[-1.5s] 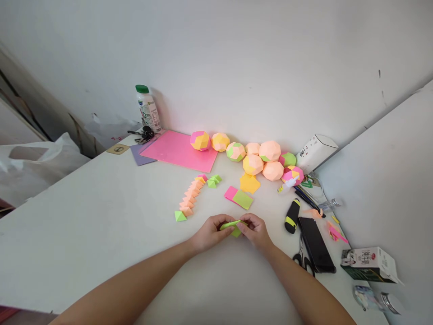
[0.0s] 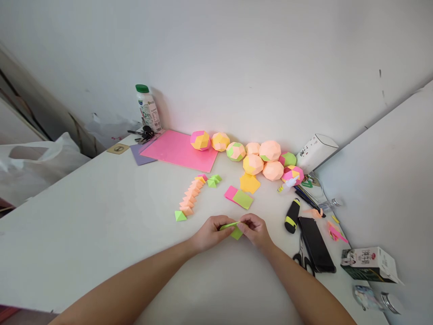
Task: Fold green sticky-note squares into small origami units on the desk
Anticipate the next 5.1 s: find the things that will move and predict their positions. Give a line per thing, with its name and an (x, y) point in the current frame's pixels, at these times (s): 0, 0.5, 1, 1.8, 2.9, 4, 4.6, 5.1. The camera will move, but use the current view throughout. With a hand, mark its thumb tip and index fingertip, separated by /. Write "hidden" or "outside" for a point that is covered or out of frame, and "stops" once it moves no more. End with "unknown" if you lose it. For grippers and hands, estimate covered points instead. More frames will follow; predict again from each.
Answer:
left hand: (235, 228)/(239, 229) (235, 228)/(239, 229) (235, 228)/(239, 230) (235, 227)/(237, 225) (235, 223)/(232, 223) (235, 221)/(230, 226) (227, 212)/(223, 219) (234, 226)/(232, 228)

